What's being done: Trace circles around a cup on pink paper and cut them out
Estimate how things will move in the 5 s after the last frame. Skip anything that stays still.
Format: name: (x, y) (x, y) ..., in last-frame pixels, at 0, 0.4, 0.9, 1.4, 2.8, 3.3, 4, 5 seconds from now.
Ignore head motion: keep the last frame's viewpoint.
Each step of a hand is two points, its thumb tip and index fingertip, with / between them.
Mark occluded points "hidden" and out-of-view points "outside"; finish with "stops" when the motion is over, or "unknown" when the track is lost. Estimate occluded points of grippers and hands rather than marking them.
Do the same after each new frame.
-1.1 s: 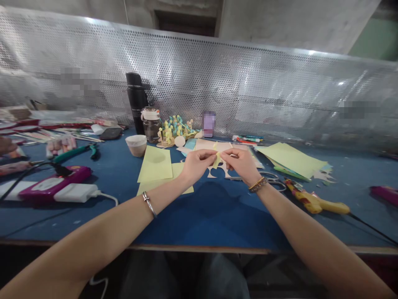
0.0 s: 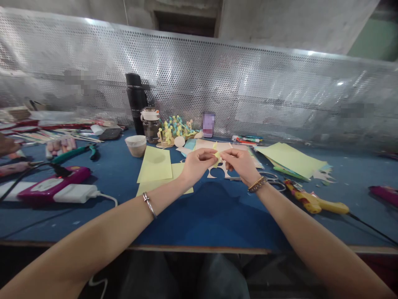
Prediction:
left hand: (218, 159)/(217, 153) (219, 159)/(218, 152) (218, 159)/(221, 153) (217, 154)/(218, 154) (215, 151)/(215, 157) (217, 154)/(214, 160) (217, 155)/(215, 159) (216, 152)/(214, 159)

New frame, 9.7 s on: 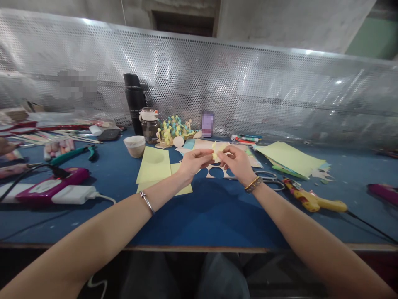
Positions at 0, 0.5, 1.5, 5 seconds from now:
small yellow paper strip: (216, 156) (216, 155) (209, 165) (209, 153)
large metal scissors: (262, 177) (262, 177) (262, 177) (243, 197)
left hand: (214, 156)/(212, 153) (214, 156)/(212, 151) (208, 157)/(207, 156) (205, 145)/(204, 144)
right hand: (217, 154)/(219, 156) (220, 153)/(221, 157) (303, 186)/(298, 186) (248, 201)/(245, 216)

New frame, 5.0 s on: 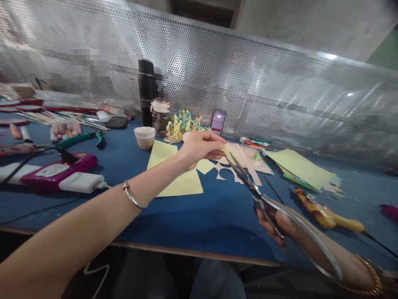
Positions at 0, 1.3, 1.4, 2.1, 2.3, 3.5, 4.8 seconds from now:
small yellow paper strip: (229, 154) (224, 145) stops
large metal scissors: (267, 208) (254, 183) (254, 183) (253, 183) (253, 182) (250, 182) (250, 182)
left hand: (226, 146)/(224, 144) (219, 136)/(218, 134) (219, 136)/(219, 133) (221, 137)/(220, 135) stops
right hand: (274, 212)/(263, 226) (254, 186)/(249, 197) (254, 187)/(248, 197) (252, 186)/(250, 198) (251, 186)/(250, 198) (245, 186)/(251, 198) (246, 186)/(250, 197)

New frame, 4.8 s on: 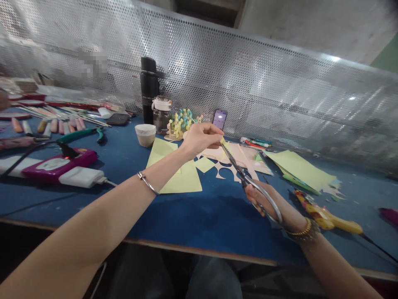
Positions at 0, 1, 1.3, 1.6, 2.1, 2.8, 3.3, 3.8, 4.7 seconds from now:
small yellow paper strip: (224, 144) (223, 147) (223, 147) (223, 147) (233, 152) (234, 157) (237, 156) (241, 161) (232, 152)
large metal scissors: (249, 181) (246, 182) (246, 182) (252, 199) (310, 208) stops
left hand: (223, 138)/(222, 136) (224, 140)/(222, 139) (223, 141)/(223, 140) (221, 140)/(220, 139) (235, 152)/(233, 149) (235, 155)/(232, 153) (237, 157)/(232, 154) (237, 155)/(234, 153) (238, 156)/(235, 152)
right hand: (245, 185)/(249, 196) (243, 190)/(252, 201) (245, 194)/(249, 200) (250, 206)/(256, 205) (279, 187)/(277, 183) (235, 158)/(233, 161) (237, 158)/(236, 161) (239, 155)/(235, 157) (238, 155)/(237, 159)

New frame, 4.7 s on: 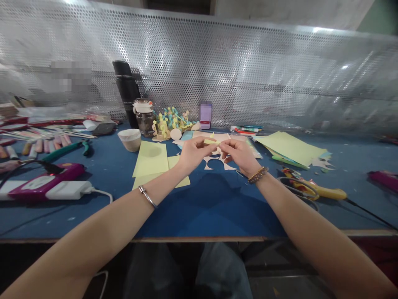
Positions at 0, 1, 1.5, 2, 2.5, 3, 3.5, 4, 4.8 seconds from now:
left hand: (217, 146)/(216, 143) (216, 143)/(214, 145) (215, 141)/(214, 149) (215, 146)/(215, 146) (215, 146)/(215, 145) (215, 145)/(214, 147) (215, 147)/(217, 144) (215, 147)/(215, 145) (216, 148)/(216, 152)

